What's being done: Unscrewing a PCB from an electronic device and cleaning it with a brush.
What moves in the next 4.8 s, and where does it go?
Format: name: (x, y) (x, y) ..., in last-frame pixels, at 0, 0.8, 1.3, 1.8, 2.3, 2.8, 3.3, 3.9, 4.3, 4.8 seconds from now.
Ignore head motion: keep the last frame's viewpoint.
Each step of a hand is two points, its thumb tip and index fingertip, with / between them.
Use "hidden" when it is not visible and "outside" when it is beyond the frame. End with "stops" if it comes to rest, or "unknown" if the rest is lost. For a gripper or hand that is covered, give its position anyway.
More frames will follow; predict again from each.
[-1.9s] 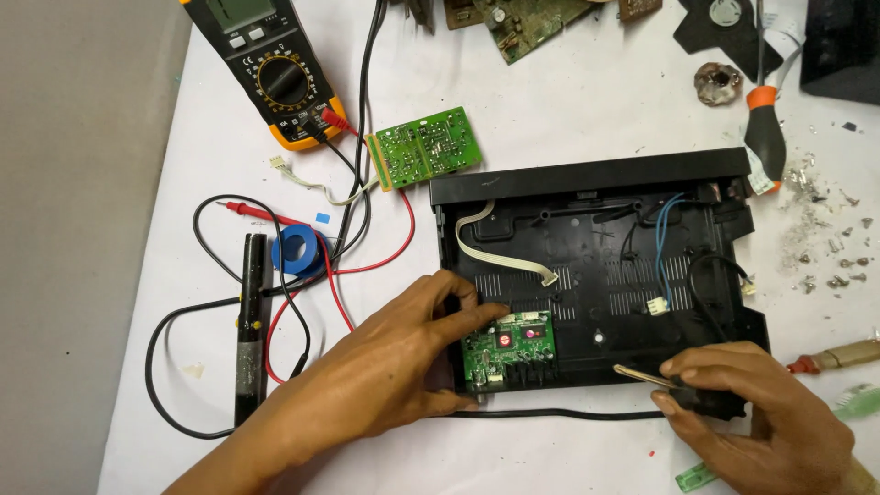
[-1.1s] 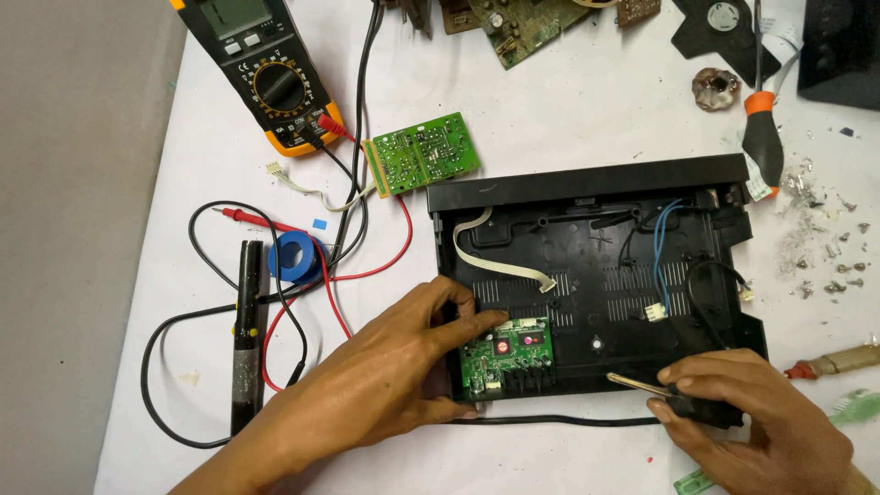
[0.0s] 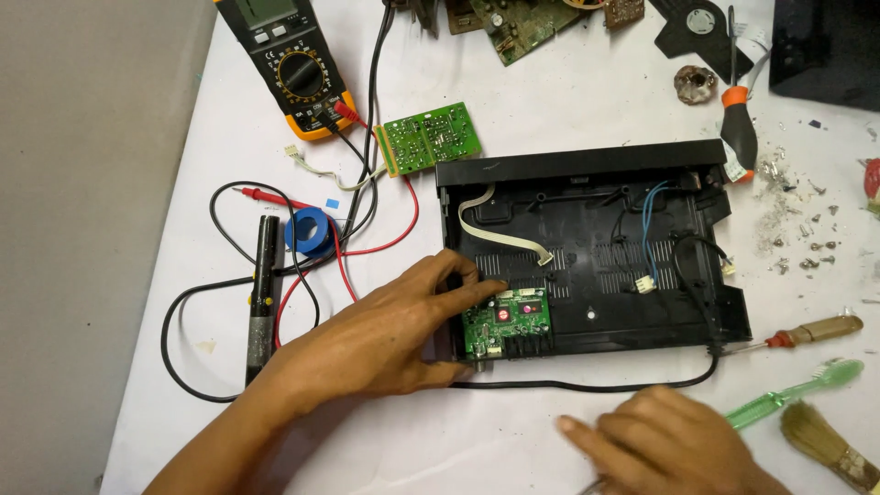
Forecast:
stubby black screwdriver: (605, 483) (528, 425) (528, 423) (528, 423) (528, 423) (531, 422) (531, 421) (531, 436) stops
white ribbon cable: (491, 237) (491, 237) (491, 237) (491, 237) (491, 237) (491, 237) (491, 237) (491, 237) (491, 237) (479, 187)
left hand: (470, 378)/(503, 286) (466, 370)/(501, 285) (471, 373)/(504, 286) (474, 374)/(503, 286) (473, 375)/(503, 285) (473, 375)/(503, 287) (473, 376)/(503, 287) (480, 383)/(509, 286) (518, 323)/(505, 281) (482, 262)/(483, 220)
right hand: (583, 481)/(569, 421) (527, 400)/(494, 369) (529, 399)/(492, 368) (529, 392)/(490, 364) (527, 400)/(493, 363) (527, 396)/(496, 363) (528, 397)/(496, 363) (504, 457)/(496, 412) (643, 338)/(649, 313) (710, 310)/(731, 245)

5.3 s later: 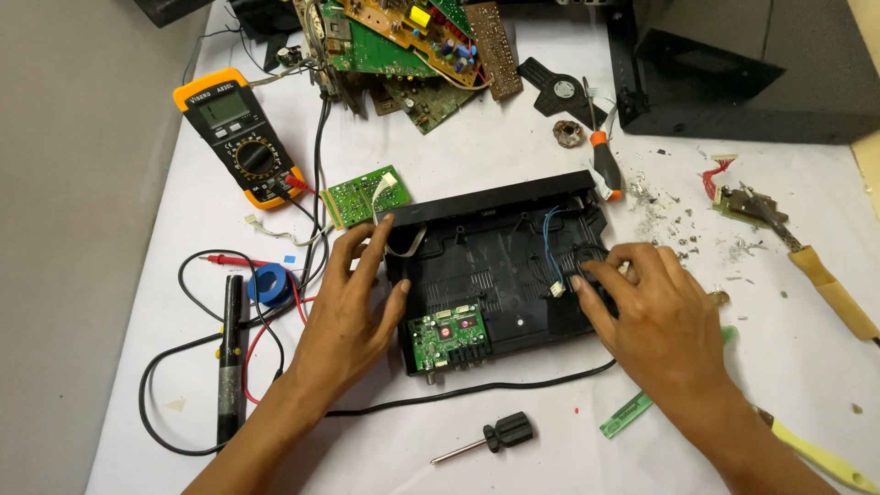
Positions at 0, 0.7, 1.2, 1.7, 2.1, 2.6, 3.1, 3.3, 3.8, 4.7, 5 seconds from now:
green and yellow power circuit board: (366, 197) (366, 197) (366, 197) (366, 197) (366, 197) (366, 197) (372, 192) (361, 188) (397, 184) (444, 231) (479, 256)
white ribbon cable: (377, 210) (420, 235) (423, 260) (426, 238) (401, 219) (392, 288) stops
blue wires with white connector: (547, 245) (572, 198) (536, 187) (529, 274) stops
black power cord: (577, 261) (577, 261) (577, 261) (600, 292) (634, 281) (612, 274) (604, 249) (602, 247) (568, 259) (563, 273) (563, 273)
left hand: (402, 283)/(390, 217) (403, 288)/(413, 249) (402, 288)/(411, 272) (405, 289)/(409, 245) (404, 287)/(399, 228) (327, 245)/(310, 208) (361, 241)/(346, 203) (357, 213)/(341, 183) (354, 192)/(399, 190) (420, 257)/(443, 217) (446, 292)/(475, 223)
right hand: (579, 277)/(592, 270) (607, 174)/(608, 176) (549, 201)/(538, 145) (606, 271)/(605, 248) (669, 340)/(662, 265) (660, 324)/(654, 271) (624, 301)/(639, 263) (625, 294)/(625, 273) (591, 312)/(605, 301) (598, 329)/(605, 281) (594, 354)/(582, 307)

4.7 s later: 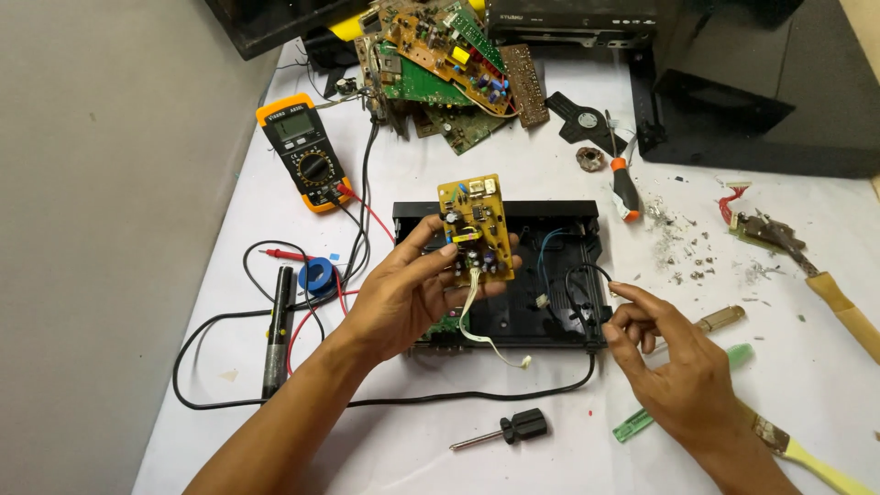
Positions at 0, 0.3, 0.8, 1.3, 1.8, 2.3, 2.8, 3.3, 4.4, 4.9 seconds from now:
green and yellow power circuit board: (476, 230) (505, 250) (548, 331) (558, 332) (538, 330) (488, 289) (505, 288) (521, 303) (500, 288) (519, 309)
yellow-handled paintbrush: (781, 441) (781, 441) (781, 441) (781, 441) (781, 441) (781, 441) (796, 447) (608, 320) (623, 453) (623, 453)
green toothbrush: (649, 415) (649, 415) (649, 415) (649, 415) (649, 415) (649, 415) (649, 415) (649, 415) (649, 415) (688, 389)
left hand: (454, 249)/(476, 218) (476, 275)/(503, 222) (542, 364)/(510, 300) (548, 371)/(522, 298) (543, 360)/(535, 277) (498, 296)/(505, 272) (476, 284)/(514, 253) (494, 308)/(528, 269) (485, 286)/(512, 262) (518, 333)/(537, 283)
right hand: (611, 330)/(619, 285) (606, 350)/(597, 309) (600, 366)/(583, 318) (614, 355)/(593, 312) (623, 343)/(602, 304) (767, 438)/(778, 411) (795, 464)/(806, 430) (649, 334)/(612, 298) (722, 402)/(738, 396) (715, 360)/(721, 407)

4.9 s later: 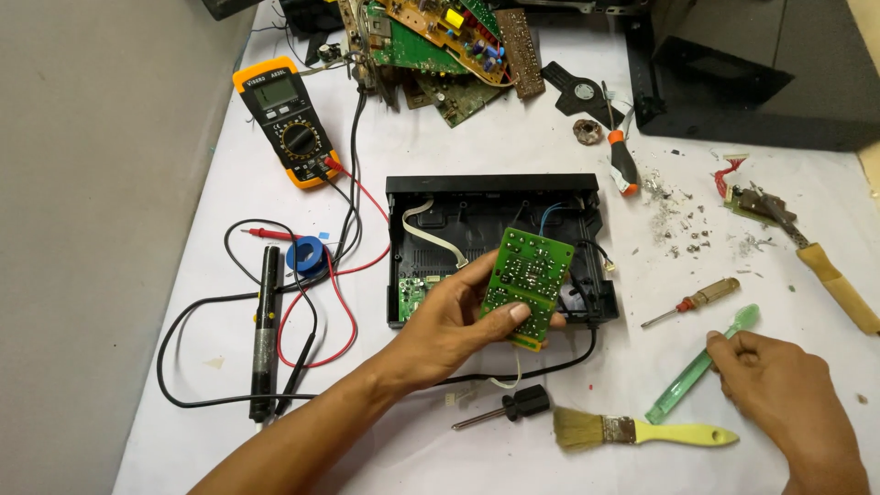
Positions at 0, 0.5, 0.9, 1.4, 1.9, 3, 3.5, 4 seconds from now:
green and yellow power circuit board: (527, 286) (524, 277) (526, 283) (528, 282) (511, 253) stops
green toothbrush: (703, 363) (632, 327) (545, 298) (551, 287) (587, 214) (515, 267) (537, 229) (559, 226)
left hand: (528, 311)/(544, 259) (528, 342)/(542, 254) (535, 335)/(540, 253) (531, 332)/(528, 249) (514, 307)/(506, 218) stops
right hand: (711, 333)/(716, 379) (669, 360)/(672, 325) (576, 329)/(569, 304) (591, 315)/(573, 303) (617, 254)/(616, 225) (548, 319)/(546, 290) (573, 259)/(582, 248) (582, 251)/(591, 244)

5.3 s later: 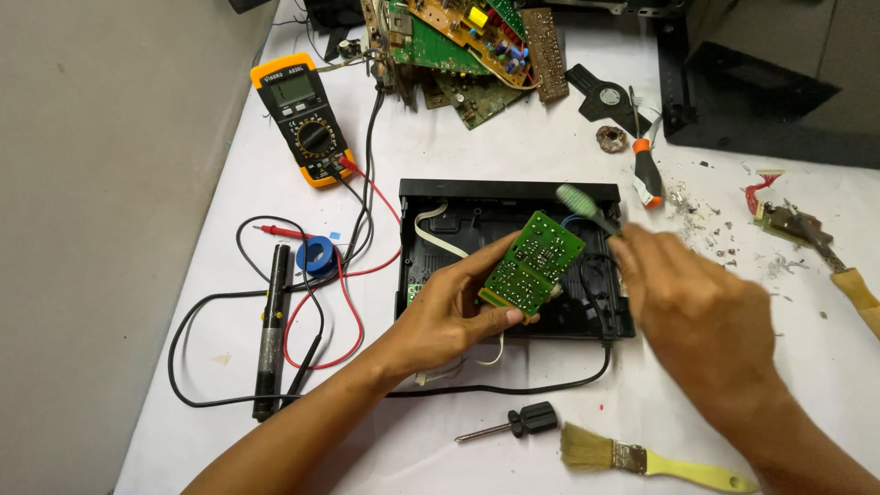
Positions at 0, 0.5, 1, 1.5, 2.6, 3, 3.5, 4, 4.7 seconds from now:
green and yellow power circuit board: (532, 265) (522, 256) (525, 254) (508, 244) (512, 250) (515, 254) stops
green toothbrush: (619, 234) (598, 284) (635, 279) (646, 254) (640, 253) (634, 253) (578, 317) (588, 295) (648, 242)
left hand: (522, 315)/(528, 232) (515, 308)/(515, 226) (520, 301)/(520, 228) (509, 293)/(494, 221) (511, 299)/(498, 225) (509, 306)/(503, 229) (509, 310)/(504, 227) (513, 310)/(508, 231) (504, 282)/(508, 231)
right hand: (613, 250)/(626, 228) (597, 298)/(604, 278) (636, 291)/(650, 280) (652, 265)/(666, 261) (645, 258)/(651, 242) (645, 259)/(649, 244) (589, 324)/(583, 299) (594, 305)/(592, 283) (657, 240)/(669, 221)

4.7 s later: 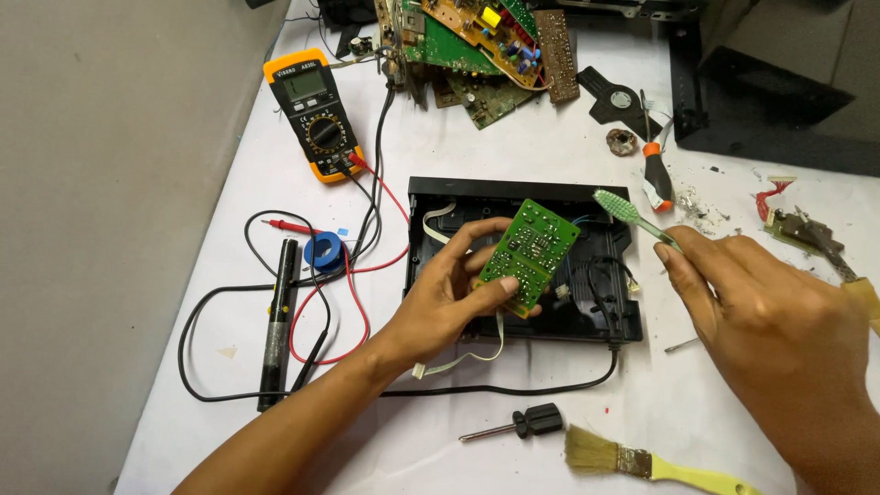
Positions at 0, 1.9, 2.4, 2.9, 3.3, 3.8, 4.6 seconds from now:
green and yellow power circuit board: (528, 257) (532, 258) (536, 257) (539, 250) (546, 262) (575, 289) (627, 266)
green toothbrush: (668, 241) (758, 434) (735, 411) stops
white ribbon cable: (436, 235) (436, 235) (436, 235) (436, 235) (436, 235) (436, 235) (456, 242)
left hand: (513, 282)/(518, 230) (477, 276)/(519, 225) (487, 276)/(523, 225) (497, 273)/(524, 221) (524, 306)/(528, 221) (539, 328)/(530, 225) (453, 229)/(458, 208)
right hand: (668, 243)/(680, 224) (764, 440)/(748, 396) unknown

